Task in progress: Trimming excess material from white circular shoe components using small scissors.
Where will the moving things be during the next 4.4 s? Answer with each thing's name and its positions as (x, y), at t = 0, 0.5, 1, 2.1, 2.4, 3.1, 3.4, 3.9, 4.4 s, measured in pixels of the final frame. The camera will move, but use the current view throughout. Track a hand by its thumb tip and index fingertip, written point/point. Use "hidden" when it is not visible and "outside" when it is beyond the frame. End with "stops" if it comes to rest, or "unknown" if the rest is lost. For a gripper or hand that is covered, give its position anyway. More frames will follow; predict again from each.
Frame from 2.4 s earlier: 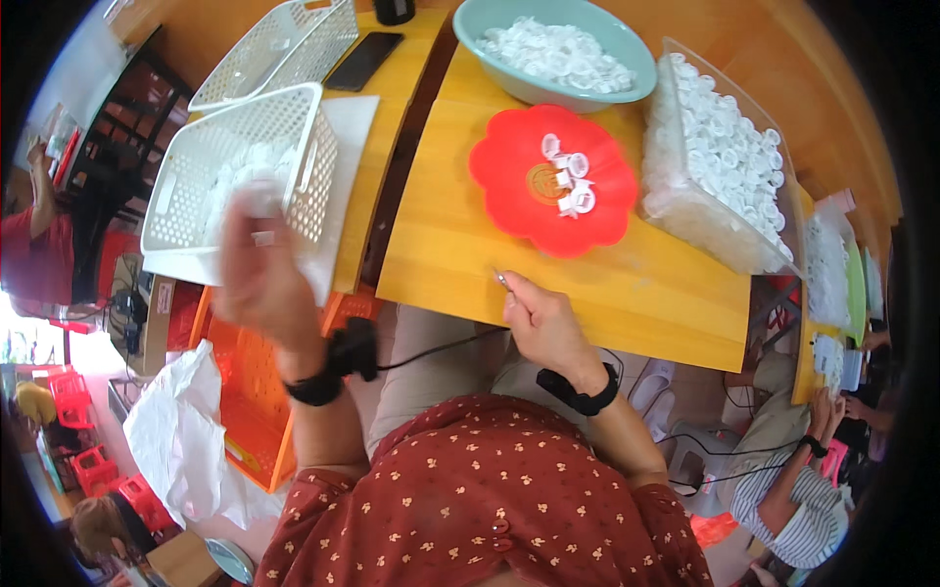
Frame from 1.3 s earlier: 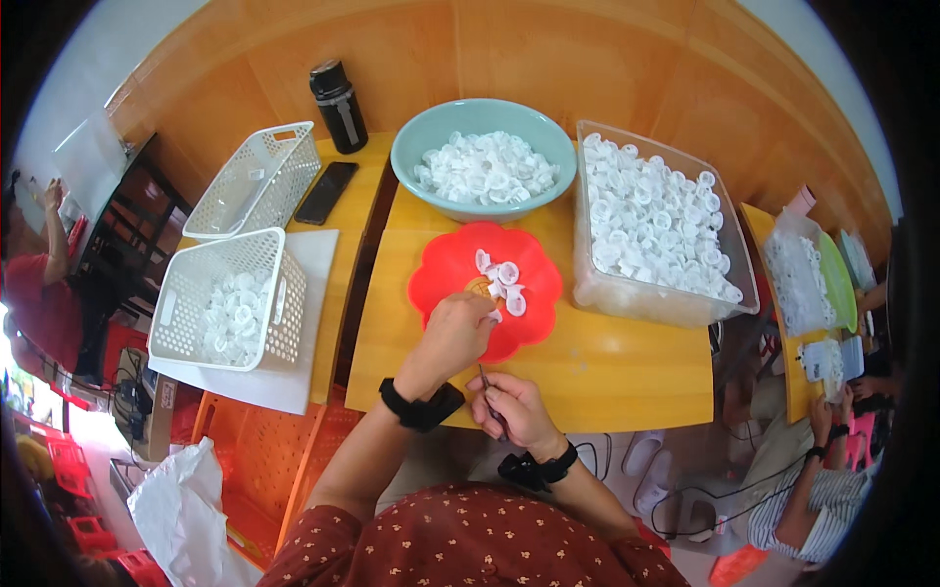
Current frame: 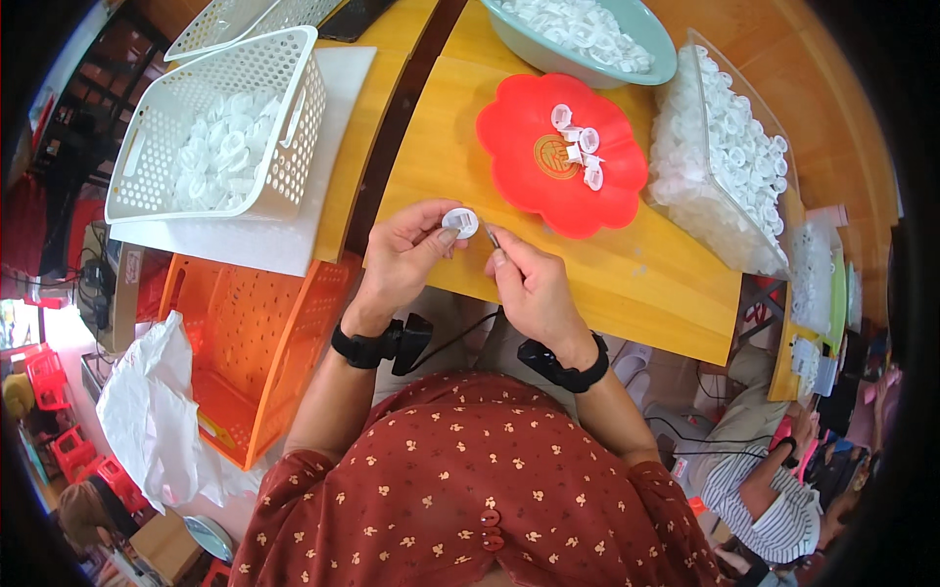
small purple-handled scissors: (495, 242) (478, 249) (479, 250) (485, 247) (488, 247) (486, 249) (485, 249) (484, 250) (474, 248)
left hand: (455, 231)/(461, 207) (453, 232)/(461, 210) (453, 232)/(462, 211) (457, 234)/(465, 212) (460, 236)/(466, 213) (463, 241)/(474, 224) (464, 241)/(473, 221) (465, 238)/(468, 212) (463, 239)/(463, 215)
right hand: (496, 259)/(488, 236) (490, 270)/(478, 231) (493, 266)/(472, 224) (497, 263)/(476, 233) (500, 263)/(488, 242) (501, 270)/(496, 255) (498, 263)/(489, 251) (485, 261)/(468, 251) (476, 267)/(470, 256)

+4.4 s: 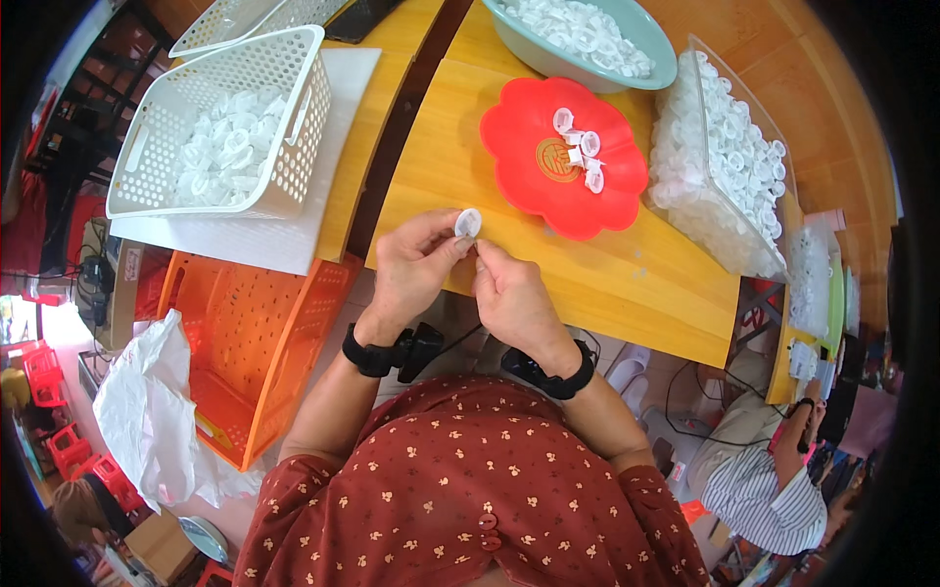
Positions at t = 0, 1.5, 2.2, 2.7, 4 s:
small purple-handled scissors: (477, 249) (516, 254) (528, 262) (554, 294) (546, 283)
red flower-shaped bowl: (564, 158) (564, 158) (564, 158) (549, 147) (579, 169)
white circular shoe component: (467, 223) (337, 163) hidden hidden hidden
white circular shoe component: (595, 179) (595, 179) (595, 179) (595, 179) (529, 167)
left hand: (467, 240)/(467, 216) (335, 185)/(316, 154) (479, 187)/(497, 172) (569, 225)/(581, 202) (518, 173)/(523, 165)
right hand: (480, 268)/(474, 257) (520, 278)/(513, 252) (533, 273)/(517, 260) (562, 284)/(537, 291) (552, 273)/(529, 278)

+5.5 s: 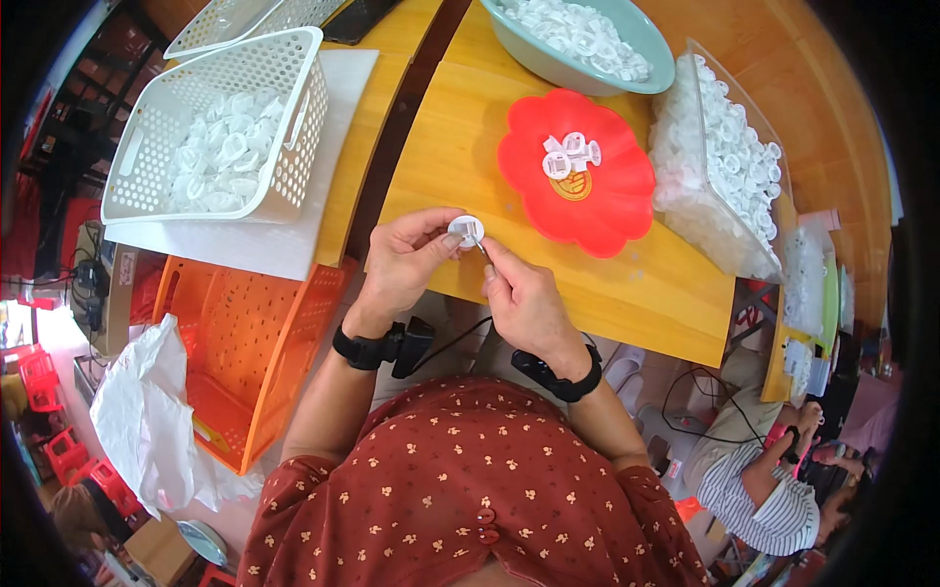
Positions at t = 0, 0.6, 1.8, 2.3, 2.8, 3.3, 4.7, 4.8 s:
right hand: (491, 276)/(481, 240) (492, 274)/(479, 238) (496, 271)/(485, 260) (490, 267)/(470, 247) (487, 265)/(470, 248) (481, 272)/(475, 257) stops

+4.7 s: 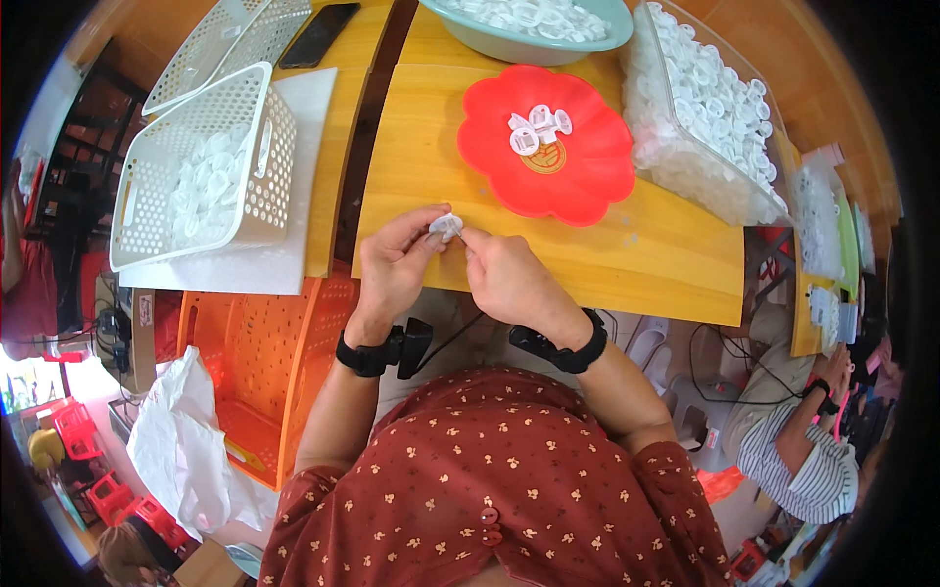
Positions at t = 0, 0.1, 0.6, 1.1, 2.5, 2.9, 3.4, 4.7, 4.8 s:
small purple-handled scissors: hidden hidden hidden hidden (498, 245) (505, 248) (504, 256) (473, 249) (470, 256)
white circular shoe component: (524, 141) (524, 141) (524, 141) (524, 141) (524, 141) (524, 141) (520, 149) (443, 221) (441, 218)
left hand: (439, 234)/(443, 209) (440, 237)/(444, 210) (437, 235)/(441, 213) (439, 230)/(443, 209) (344, 166)/(321, 122) (516, 157)/(534, 136) (511, 152)/(511, 146) (441, 235)/(441, 204) (437, 233)/(436, 201)
right hand: (472, 259)/(469, 249) (471, 256)/(465, 251) (466, 272)/(465, 255) (473, 261)/(471, 249) (510, 266)/(496, 239) (512, 267)/(499, 244) (509, 274)/(496, 251) (482, 269)/(475, 238) (480, 277)/(476, 250)

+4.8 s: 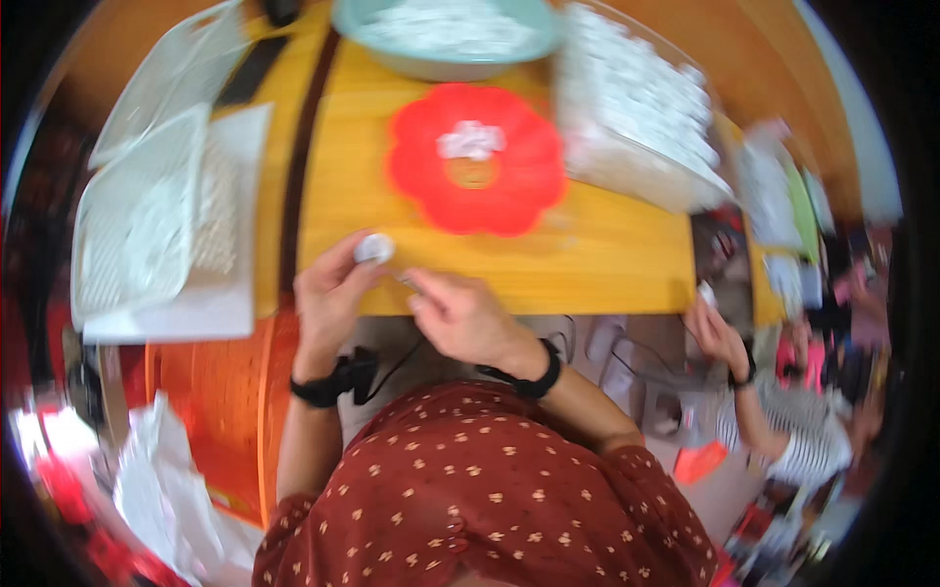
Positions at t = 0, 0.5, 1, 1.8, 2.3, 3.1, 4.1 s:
small purple-handled scissors: (407, 283) (528, 297) (600, 230) (430, 264) (432, 235) (405, 270) (406, 266)
white circular shoe component: (374, 249) (375, 184) stops
white circular shoe component: hidden (626, 243) (582, 233) (401, 277) (372, 256) stops
left hand: (373, 264)/(369, 231) (382, 230)/(369, 192) (378, 245)/(372, 216) (397, 286)/(398, 253) (374, 265)/(374, 235) stops
right hand: (418, 303)/(412, 276) (533, 314)/(534, 301) (588, 239)/(595, 229) (411, 281)/(424, 277) (426, 255)/(426, 249) (419, 289)/(402, 251) (419, 279)/(398, 249)

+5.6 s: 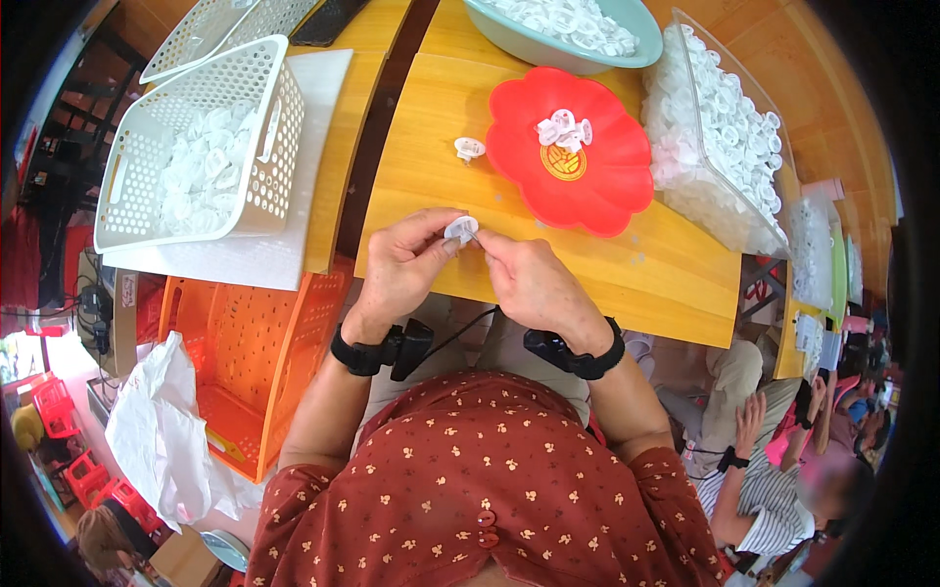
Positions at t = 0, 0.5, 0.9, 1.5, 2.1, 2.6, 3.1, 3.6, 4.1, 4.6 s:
small purple-handled scissors: hidden (480, 237) (476, 245) (482, 234) (490, 220) (495, 224) (493, 228) (488, 233) (507, 225) (507, 226)
left hand: (459, 241)/(465, 214) (461, 235)/(464, 211) (461, 236)/(460, 210) (460, 238)/(464, 216) (454, 229)/(459, 201) (455, 240)/(458, 201) (465, 259)/(462, 211) (459, 261)/(455, 220) (465, 251)/(466, 213) (465, 244)/(469, 209)
right hand: (495, 266)/(481, 248) (488, 261)/(478, 243) (481, 261)/(465, 230) (487, 276)/(483, 237) (478, 232)/(472, 206) (475, 238)/(475, 229) (475, 242)/(475, 245) (470, 247)/(478, 255) (481, 234)/(485, 232) (479, 236)/(487, 231)

